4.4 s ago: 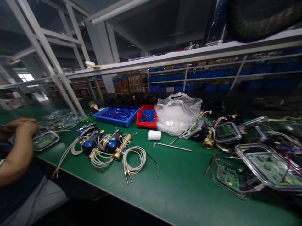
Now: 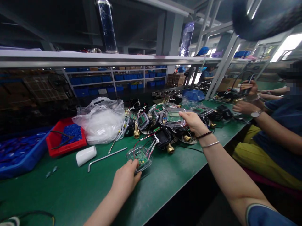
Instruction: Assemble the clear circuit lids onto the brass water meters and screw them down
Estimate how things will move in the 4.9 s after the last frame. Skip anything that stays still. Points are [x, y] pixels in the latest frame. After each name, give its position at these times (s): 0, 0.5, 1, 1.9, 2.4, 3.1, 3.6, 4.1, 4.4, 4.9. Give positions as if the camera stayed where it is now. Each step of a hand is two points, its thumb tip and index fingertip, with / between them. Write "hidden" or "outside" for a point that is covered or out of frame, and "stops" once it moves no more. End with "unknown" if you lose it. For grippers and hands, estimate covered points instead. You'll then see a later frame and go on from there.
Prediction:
black water meter body with brass pipe: [163, 139] [151, 148] [135, 160] [103, 194] [114, 190] [113, 184] [114, 191] stops
clear lid with green circuit board: [140, 158] [121, 173] [96, 193] [67, 189] [89, 171] [73, 190] [79, 181] [124, 192] outside outside
clear lid with green circuit board: [173, 117] [168, 119] [159, 148] [158, 152] stops
translucent white rubber gasket: hidden hidden hidden hidden hidden [119, 137] [118, 139] outside [120, 222] outside
right hand: [178, 112]/[177, 116] [170, 116]/[171, 119] [158, 146]/[156, 142] [105, 197]/[114, 173] [120, 143]/[119, 141] [115, 146]/[116, 144] [129, 127]/[126, 129] [146, 180]/[134, 196] [131, 197]/[121, 199] [152, 214]/[143, 202]

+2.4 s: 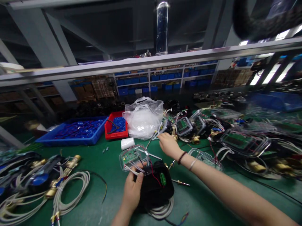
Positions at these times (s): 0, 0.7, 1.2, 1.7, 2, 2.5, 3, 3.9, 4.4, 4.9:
black water meter body with brass pipe: [155, 185] [153, 178] [154, 185] stops
clear lid with green circuit board: [133, 158] [121, 167] [125, 163] [170, 194] [161, 224] outside outside outside outside outside
translucent white rubber gasket: hidden [156, 134] [163, 138] hidden [165, 221] outside outside outside outside [160, 225]
left hand: [142, 170]/[144, 164] [124, 173]/[132, 171] [119, 168]/[122, 170] [145, 196]/[145, 184] [136, 215]/[141, 200] outside outside outside outside/[135, 221] outside
right hand: [158, 141]/[156, 138] [152, 143]/[152, 141] [179, 128]/[171, 129] unknown

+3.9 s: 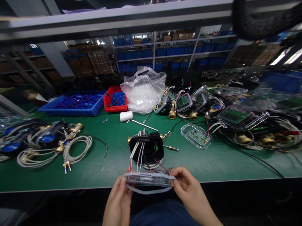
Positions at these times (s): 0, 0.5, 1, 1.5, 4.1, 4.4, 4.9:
clear lid with green circuit board: [149, 180] [148, 178] [150, 188] [147, 174] [146, 176] [152, 178] [153, 178]
translucent white rubber gasket: [149, 183] [148, 180] [149, 172] [147, 164] [150, 153] [148, 152] [147, 150]
left hand: [128, 178]/[129, 173] [130, 177]/[129, 170] [130, 172]/[128, 175] [131, 153]/[131, 151] [137, 158]/[131, 143] [138, 160]/[131, 143] [140, 160]/[130, 142]
right hand: [171, 179]/[172, 178] [167, 176]/[162, 176] [161, 175]/[160, 182] [161, 157]/[162, 160] [159, 146]/[156, 136] [160, 158]/[158, 135] [159, 160]/[159, 133]

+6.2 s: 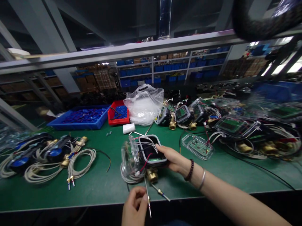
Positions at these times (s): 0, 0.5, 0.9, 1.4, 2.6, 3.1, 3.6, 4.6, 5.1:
black water meter body with brass pipe: [151, 153] [153, 173] [155, 173] [155, 174] [155, 172] [154, 169] [155, 168] [159, 172] [157, 171]
clear lid with green circuit board: [130, 157] [143, 147] [150, 145] [151, 146] [152, 145] [151, 141] [190, 188] [170, 188] [166, 178]
translucent white rubber gasket: [152, 149] [153, 173] [155, 173] [155, 174] [155, 172] [155, 168] [155, 168] [160, 173] hidden
left hand: [145, 193]/[144, 191] [140, 163]/[142, 157] [137, 163]/[138, 157] [137, 168]/[137, 159] [153, 185]/[131, 166] [140, 146]/[146, 147] [140, 172]/[154, 175] [141, 170]/[144, 157] [141, 173]/[144, 159]
right hand: [152, 143]/[150, 148] [168, 176]/[164, 168] [172, 162]/[161, 155] [170, 170]/[163, 158] [174, 160]/[169, 148] [153, 146]/[148, 141] [188, 192]/[190, 182] [176, 195]/[166, 192] [170, 193]/[161, 193]

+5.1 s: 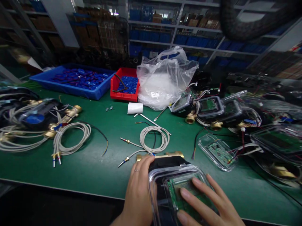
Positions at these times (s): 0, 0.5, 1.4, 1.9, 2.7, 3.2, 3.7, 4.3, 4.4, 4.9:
black water meter body with brass pipe: [168, 176] [168, 175] [165, 150] [162, 148] [159, 147] [161, 147] [165, 156] [162, 155] [161, 155] [159, 157]
clear lid with green circuit board: [183, 195] [183, 193] [159, 132] [163, 129] [163, 133] [163, 134] [163, 135] [162, 137] [163, 142] [161, 150]
translucent white rubber gasket: hidden hidden [158, 145] [158, 145] [158, 144] [161, 146] [165, 154] [162, 153] [161, 153] hidden
left hand: [147, 175]/[154, 158] [148, 176]/[154, 161] [169, 161]/[189, 157] unknown
right hand: [186, 215]/[177, 219] [195, 217]/[180, 211] [168, 139]/[156, 128] [166, 143]/[159, 129] [169, 140]/[157, 129] [170, 143]/[158, 131] [170, 140]/[158, 132] [173, 144]/[159, 138] [172, 150]/[159, 140] [161, 169]/[157, 151]

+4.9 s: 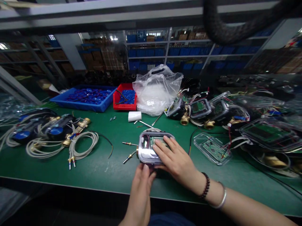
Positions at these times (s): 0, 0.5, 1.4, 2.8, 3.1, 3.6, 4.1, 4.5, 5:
black water meter body with brass pipe: [156, 154] [161, 165] [152, 180] [162, 169] [132, 163] [133, 148] [100, 134] [99, 136] [97, 140]
clear lid with green circuit board: [156, 146] [167, 173] [156, 189] [162, 162] [124, 157] [125, 144] [91, 130] [89, 134] [88, 138]
black and brass water meter with clear lid: [177, 109] [177, 109] [177, 109] [177, 109] [177, 109] [177, 109] [178, 106] [183, 106] [196, 105]
left hand: [144, 158]/[146, 153] [163, 176]/[156, 156] [153, 186]/[147, 179] [113, 164]/[134, 157] [108, 157]/[117, 150] [154, 155]/[157, 144] [115, 136]/[118, 131] [115, 135]/[115, 129] [117, 134]/[116, 131]
right hand: [156, 162]/[152, 147] [181, 162]/[170, 148] [149, 165]/[156, 164] [158, 150]/[154, 152] [143, 164]/[136, 150] [176, 155]/[169, 152] [182, 104]/[185, 101] [184, 98]/[184, 99] [219, 82]/[200, 85]

